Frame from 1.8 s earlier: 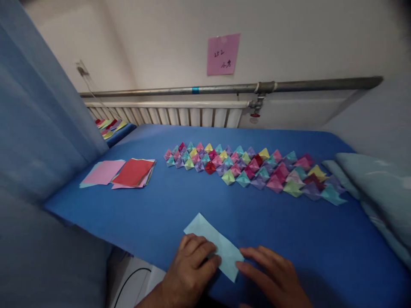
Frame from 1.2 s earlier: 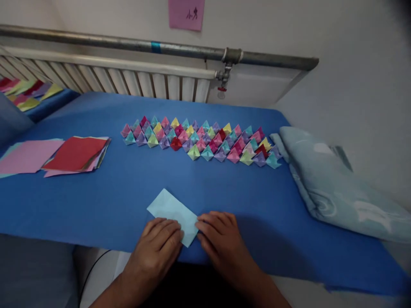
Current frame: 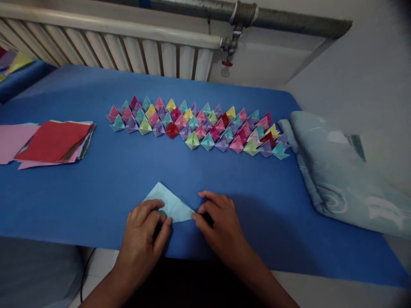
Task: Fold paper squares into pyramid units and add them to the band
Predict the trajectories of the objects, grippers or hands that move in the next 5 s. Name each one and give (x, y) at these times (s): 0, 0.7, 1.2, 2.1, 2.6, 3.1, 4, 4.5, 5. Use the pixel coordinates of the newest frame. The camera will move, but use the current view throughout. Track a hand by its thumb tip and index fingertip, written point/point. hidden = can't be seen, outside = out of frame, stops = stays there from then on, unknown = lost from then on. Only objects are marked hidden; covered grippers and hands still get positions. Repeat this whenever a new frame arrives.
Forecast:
light blue origami paper: (166, 204) (164, 206) (165, 207) (167, 211) (184, 235) (185, 237) (188, 228) stops
left hand: (167, 218)/(166, 223) (167, 238)/(182, 219) (156, 241)/(177, 222) (161, 232)/(169, 226) (160, 223)/(167, 215) (168, 235)/(180, 231) (177, 244)/(184, 240) (177, 247)/(187, 244) (176, 251)/(188, 247)
right hand: (197, 212)/(199, 218) (197, 210)/(200, 218) (202, 212)/(201, 211) (195, 234)/(194, 217) (183, 210)/(178, 199) (203, 246)/(190, 219) (214, 240)/(202, 230) (225, 238)/(215, 231) (222, 243)/(210, 233)

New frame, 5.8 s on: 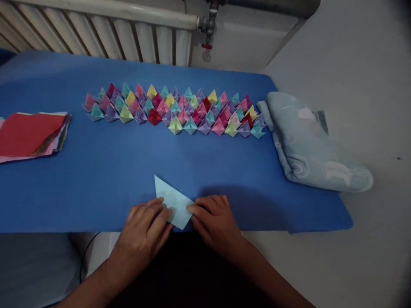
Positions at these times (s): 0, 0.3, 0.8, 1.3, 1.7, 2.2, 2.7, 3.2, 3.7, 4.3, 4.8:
light blue origami paper: (174, 204) (171, 200) (170, 197) (170, 197) (170, 198) (170, 200) (167, 200) (162, 199) (170, 209) (164, 214) (168, 216)
left hand: (166, 220)/(173, 214) (165, 215)/(171, 211) (164, 212)/(165, 210) (166, 208)/(164, 211) (156, 210)/(166, 202) (152, 213)/(164, 206) (154, 206)/(157, 204) (149, 206)/(151, 211) (153, 208)/(154, 218) (148, 211)/(150, 221) (155, 213)/(154, 222)
right hand: (193, 213)/(186, 209) (195, 209)/(191, 211) (197, 203)/(194, 207) (196, 201)/(197, 207) (197, 201)/(194, 200) (181, 202)/(178, 198) (175, 206)/(181, 211) (174, 205)/(174, 199) (184, 195)/(172, 199) (176, 199)/(164, 205) (171, 216)/(162, 221)

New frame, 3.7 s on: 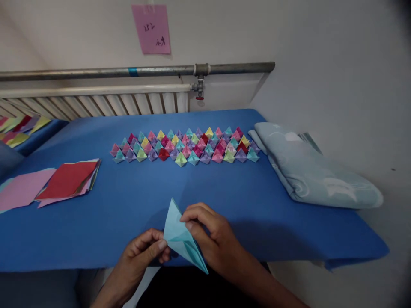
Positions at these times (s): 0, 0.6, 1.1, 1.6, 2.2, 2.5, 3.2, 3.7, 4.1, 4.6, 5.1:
light blue origami paper: (180, 236) (175, 242) (179, 244) (178, 218) (180, 221) (178, 221) (170, 217) (173, 232) (171, 242) (176, 221) (176, 222)
left hand: (165, 237)/(166, 249) (161, 241)/(162, 252) (167, 242)/(166, 252) (174, 221)/(170, 208) (171, 219)/(172, 210) (167, 217)/(170, 209) (166, 213)/(162, 201) (173, 215)/(172, 227) (171, 211)/(168, 224) (161, 218)/(161, 226) (172, 222)/(179, 221)
right hand: (190, 221)/(181, 225) (184, 225)/(174, 231) (181, 244)/(174, 248) (182, 221)/(175, 223) (184, 210)/(178, 190) (189, 215)/(173, 206) (186, 225)/(182, 194) (178, 233)/(175, 217) (177, 235)/(174, 224) (185, 216)/(178, 204) (186, 215)/(180, 206)

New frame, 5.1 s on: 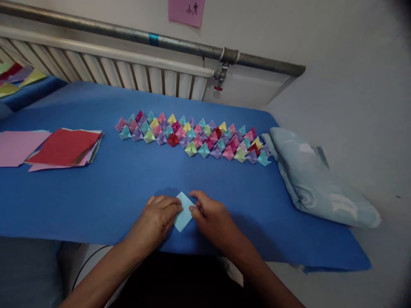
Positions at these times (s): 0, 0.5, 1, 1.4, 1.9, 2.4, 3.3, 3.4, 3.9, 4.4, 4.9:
left hand: (178, 210)/(185, 211) (174, 213)/(184, 210) (169, 217)/(176, 208) (168, 208)/(171, 207) (169, 206)/(168, 208) (170, 204)/(168, 209) (152, 217)/(171, 210) (152, 218)/(171, 209) (173, 222)/(174, 213) (172, 213)/(174, 211) (169, 213)/(173, 210)
right hand: (194, 207)/(187, 196) (190, 226)/(182, 217) (195, 215)/(188, 210) (195, 207)/(193, 211) (194, 204)/(195, 209) (194, 203)/(195, 209) (198, 206)/(200, 206) (201, 206)/(202, 205) (188, 217)/(182, 211) (184, 220)/(181, 212) (184, 211)/(179, 211)

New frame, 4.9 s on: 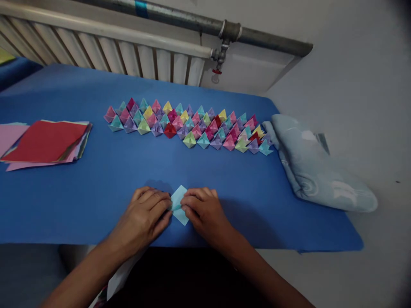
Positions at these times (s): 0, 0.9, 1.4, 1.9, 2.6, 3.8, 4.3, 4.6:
light blue origami paper: (180, 205) (180, 204) (180, 204) (181, 205) (185, 208) (189, 193) (188, 206) (186, 212)
left hand: (169, 209)/(174, 205) (170, 200)/(170, 202) (170, 200)/(167, 203) (167, 200)/(165, 199) (176, 198)/(187, 193) (183, 191)/(180, 190) (175, 200)/(183, 201) (177, 219)/(182, 209)
right hand: (185, 205)/(180, 206) (183, 200)/(183, 203) (183, 200)/(184, 203) (184, 199)/(186, 203) (200, 197)/(200, 192) (193, 198)/(187, 196) (200, 202)/(191, 202) (197, 217)/(189, 212)

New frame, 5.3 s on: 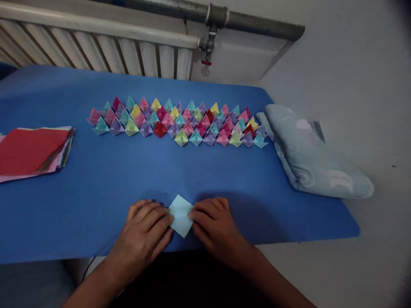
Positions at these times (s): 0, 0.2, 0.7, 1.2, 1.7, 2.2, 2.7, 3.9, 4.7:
light blue origami paper: (180, 216) (180, 208) (180, 207) (181, 207) (180, 207) (180, 207) (180, 207) (175, 204) (177, 208)
left hand: (170, 223)/(176, 218) (169, 218)/(172, 216) (169, 211)/(167, 215) (169, 210)/(168, 215) (169, 209)/(167, 214) (170, 209)/(166, 213) (168, 211)/(168, 209) (160, 230)/(178, 217) (166, 229)/(183, 213)
right hand: (194, 219)/(188, 218) (195, 213)/(192, 215) (193, 208)/(196, 213) (192, 207)/(197, 212) (196, 206)/(195, 212) (196, 206)/(197, 212) (196, 207)/(197, 213) (177, 212)/(175, 216) (184, 212)/(172, 210)

